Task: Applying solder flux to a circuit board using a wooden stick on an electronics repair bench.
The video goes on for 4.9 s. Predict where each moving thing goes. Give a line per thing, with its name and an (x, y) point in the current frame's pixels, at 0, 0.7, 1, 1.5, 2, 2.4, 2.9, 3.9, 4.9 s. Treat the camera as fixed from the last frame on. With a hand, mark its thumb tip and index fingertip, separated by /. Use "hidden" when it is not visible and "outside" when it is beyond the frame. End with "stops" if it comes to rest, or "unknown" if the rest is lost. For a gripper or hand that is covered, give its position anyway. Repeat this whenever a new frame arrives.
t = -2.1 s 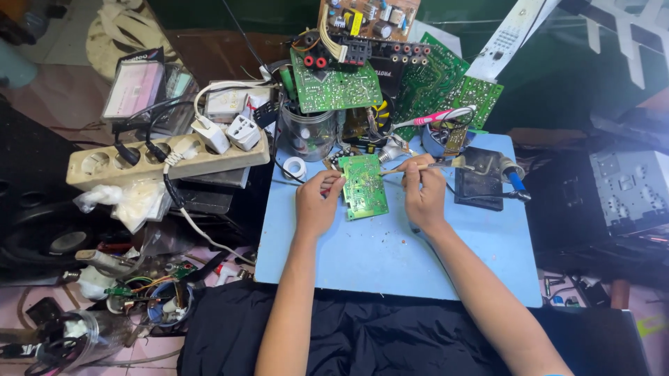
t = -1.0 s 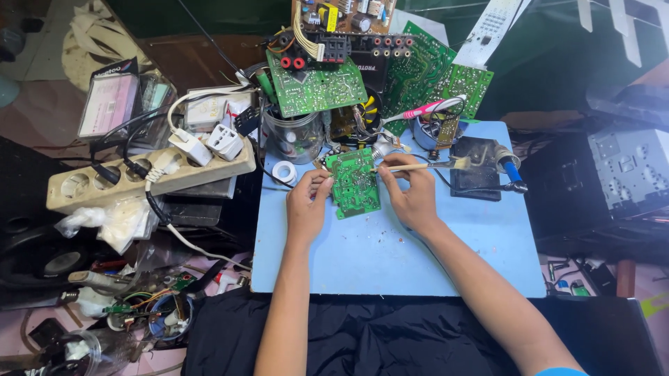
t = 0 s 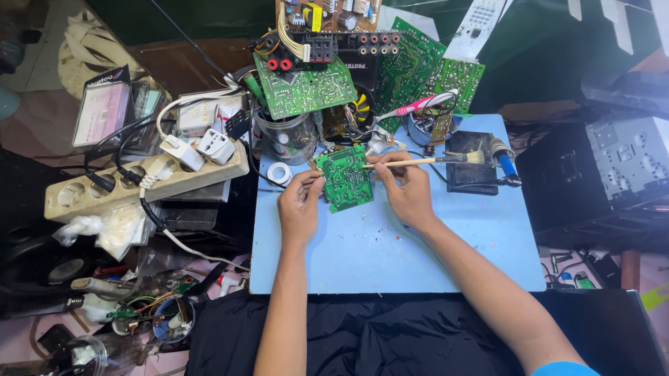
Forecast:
wooden-handled brush: (423, 161) (430, 158) (427, 162) (411, 177) (413, 174) (409, 180) (397, 132) (380, 168) (385, 157)
right hand: (376, 163)/(378, 167) (382, 161)/(386, 161) (381, 160)/(386, 161) (372, 166)/(370, 166) (371, 165)/(369, 164) (374, 167)/(370, 165) (384, 168)/(378, 147) (405, 165)/(409, 166) (400, 163)/(409, 157)

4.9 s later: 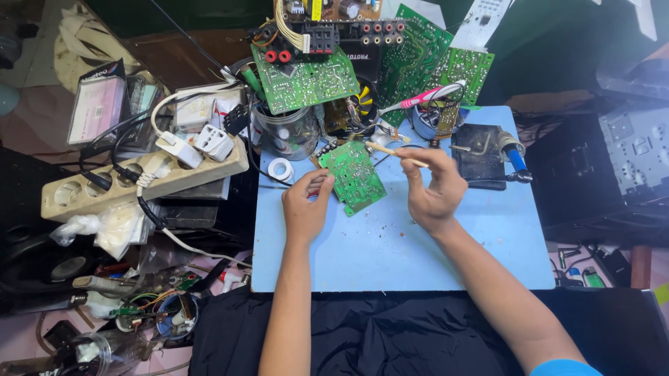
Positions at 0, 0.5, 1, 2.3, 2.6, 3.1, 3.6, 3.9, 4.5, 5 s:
wooden-handled brush: (389, 151) (385, 173) (390, 175) (390, 181) (388, 184) (382, 189) (383, 195) (387, 196) (379, 175) (386, 177)
right hand: (405, 158)/(414, 152) (415, 179)/(404, 171) (375, 172)/(374, 172) (374, 176)/(373, 177) (370, 178)/(368, 180) (367, 181)/(363, 186) (371, 178)/(360, 184) (373, 179)/(359, 182) (357, 188)/(360, 179) (361, 181)/(364, 179)

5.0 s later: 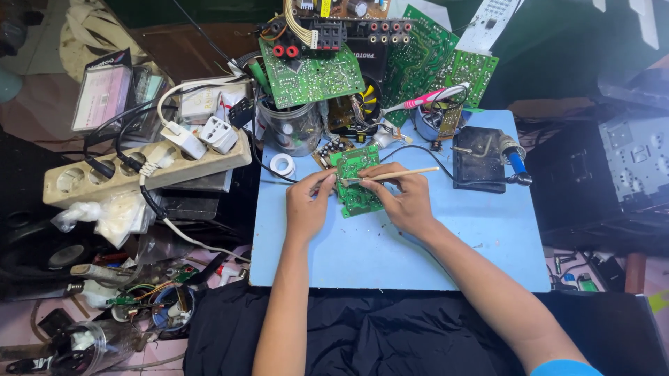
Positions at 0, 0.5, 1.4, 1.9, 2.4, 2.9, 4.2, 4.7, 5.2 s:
wooden-handled brush: (389, 175) (389, 176) (397, 173) (395, 174) (390, 179) (389, 185) (384, 201) (402, 204) (397, 190)
right hand: (364, 179)/(367, 177) (363, 181)/(366, 182) (376, 171)/(372, 169) (371, 177)/(366, 176) (368, 182)/(366, 179) (366, 181)/(364, 176) (367, 184)/(356, 191) (371, 190)/(366, 200) (370, 172)/(378, 168)

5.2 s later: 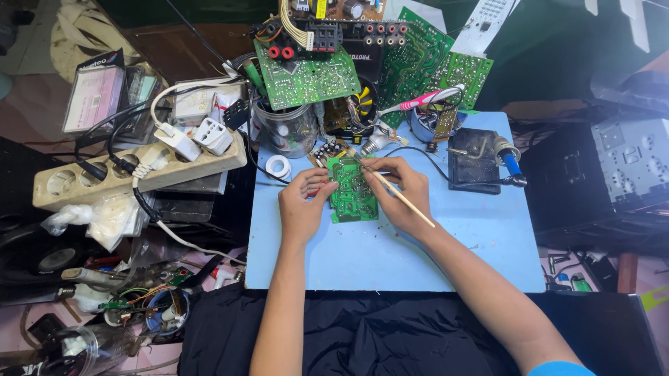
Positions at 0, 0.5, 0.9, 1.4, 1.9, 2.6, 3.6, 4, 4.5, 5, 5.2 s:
wooden-handled brush: (394, 191) (404, 171) (388, 174) (400, 165) (391, 164) (397, 166) (395, 167) (392, 167) (394, 167) (410, 166) (398, 164)
right hand: (367, 173)/(374, 170) (380, 166)/(383, 162) (368, 177)/(368, 176) (381, 165)/(380, 166) (374, 172)/(373, 171) (375, 170)/(375, 172) (374, 172)/(374, 175) (370, 174)/(371, 177) (372, 172)/(371, 177) (386, 162)/(385, 168) (377, 169)/(374, 173)

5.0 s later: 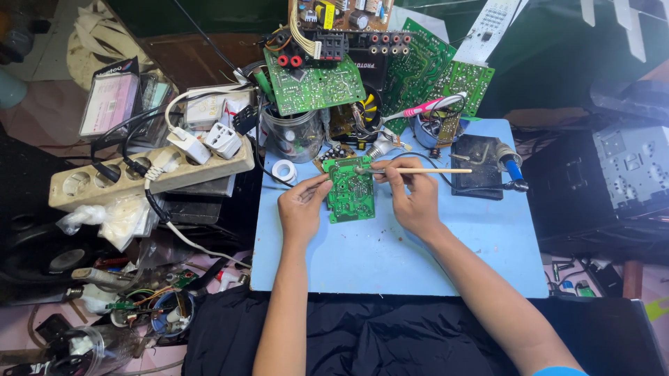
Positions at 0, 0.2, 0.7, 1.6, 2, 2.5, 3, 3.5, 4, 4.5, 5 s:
wooden-handled brush: (412, 170) (400, 169) (400, 169) (403, 153) (390, 154) (378, 154) stops
right hand: (389, 166)/(387, 172) (380, 173)/(377, 177) (379, 174)/(378, 177) (386, 168)/(386, 174) (368, 189)/(381, 185) (367, 190)/(372, 189) (367, 189)/(374, 191) (372, 187)/(373, 189) (372, 187)/(373, 189) (368, 191)/(373, 191) (372, 194)/(374, 192)

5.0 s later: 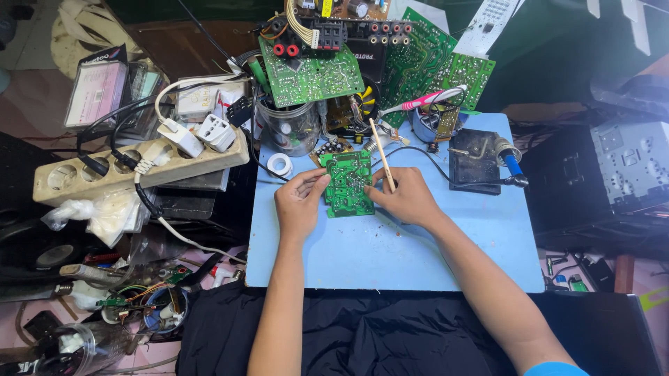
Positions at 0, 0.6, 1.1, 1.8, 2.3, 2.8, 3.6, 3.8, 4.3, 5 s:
wooden-handled brush: (380, 150) (377, 151) (382, 149) (406, 168) (404, 174) (404, 186) (406, 194) (405, 194) (419, 162) (412, 166)
left hand: (328, 176)/(324, 170) (326, 175)/(323, 169) (326, 174)/(321, 169) (325, 175)/(320, 167) (327, 174)/(321, 167) (328, 173)/(323, 167) (343, 182)/(325, 169) (336, 179)/(323, 166) (335, 177)/(321, 166) (332, 175)/(322, 169)
right hand: (369, 189)/(372, 187) (369, 189)/(371, 186) (368, 180)/(369, 183) (381, 161)/(372, 173) (382, 160)/(377, 164) (381, 165)/(379, 162) (385, 166)/(385, 156) (380, 167)/(381, 157) (391, 159)/(391, 154) (380, 161)/(382, 161)

